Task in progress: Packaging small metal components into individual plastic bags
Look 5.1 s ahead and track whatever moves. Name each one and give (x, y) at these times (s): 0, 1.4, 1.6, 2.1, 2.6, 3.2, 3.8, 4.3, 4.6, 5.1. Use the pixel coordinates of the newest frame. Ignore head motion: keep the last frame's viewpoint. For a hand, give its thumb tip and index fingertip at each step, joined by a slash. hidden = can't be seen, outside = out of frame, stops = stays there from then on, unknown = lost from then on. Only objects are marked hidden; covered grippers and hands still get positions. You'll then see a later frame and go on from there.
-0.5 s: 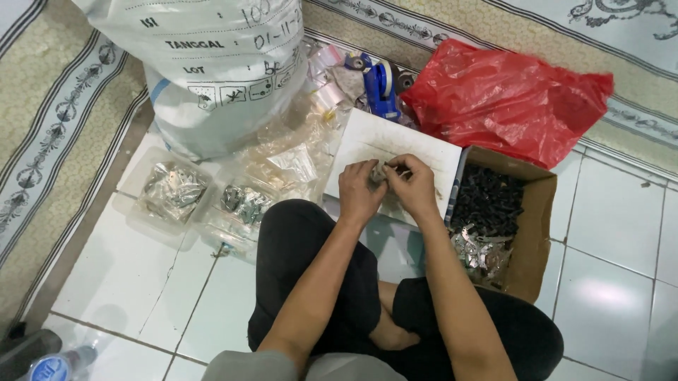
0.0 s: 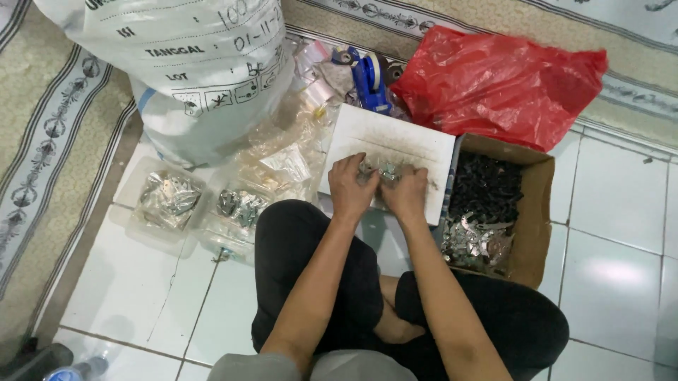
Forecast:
right hand: (379, 184)/(402, 172) (386, 165)/(379, 160) (379, 158)/(372, 151) (394, 181)/(389, 170) (396, 176)/(397, 173) (402, 167)/(403, 154) (383, 154)/(385, 147) (403, 174)/(403, 164) (390, 174)/(392, 169) (445, 212)/(448, 209)

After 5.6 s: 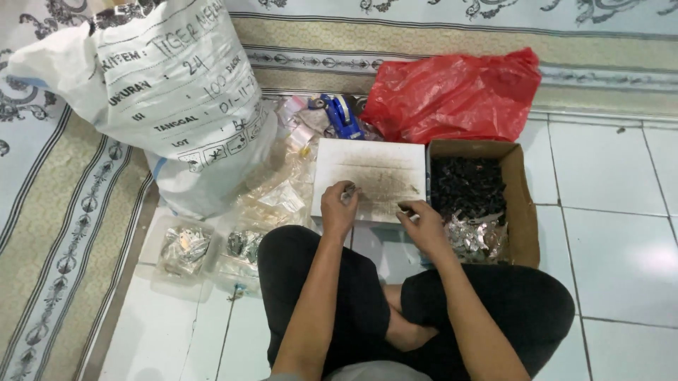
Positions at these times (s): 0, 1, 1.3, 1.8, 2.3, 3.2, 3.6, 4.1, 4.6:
small clear plastic bag of metal parts: (347, 194) (386, 216) (386, 221) (389, 195) (386, 194) (381, 187) (383, 187) (379, 191) (376, 189)
left hand: (359, 192)/(352, 185) (382, 217)/(382, 213) (385, 222)/(387, 219) (383, 191)/(383, 193) (374, 220)/(380, 203) (382, 195)/(374, 187) (382, 187)/(377, 186) (366, 194)/(360, 169) (380, 209)/(377, 183)
right hand: (398, 213)/(400, 204) (400, 214)/(396, 211) (394, 221)/(391, 219) (397, 191)/(393, 193) (403, 203)/(398, 191) (389, 183)/(388, 182) (387, 189)/(394, 193) (400, 191)/(405, 178) (381, 215)/(380, 188)

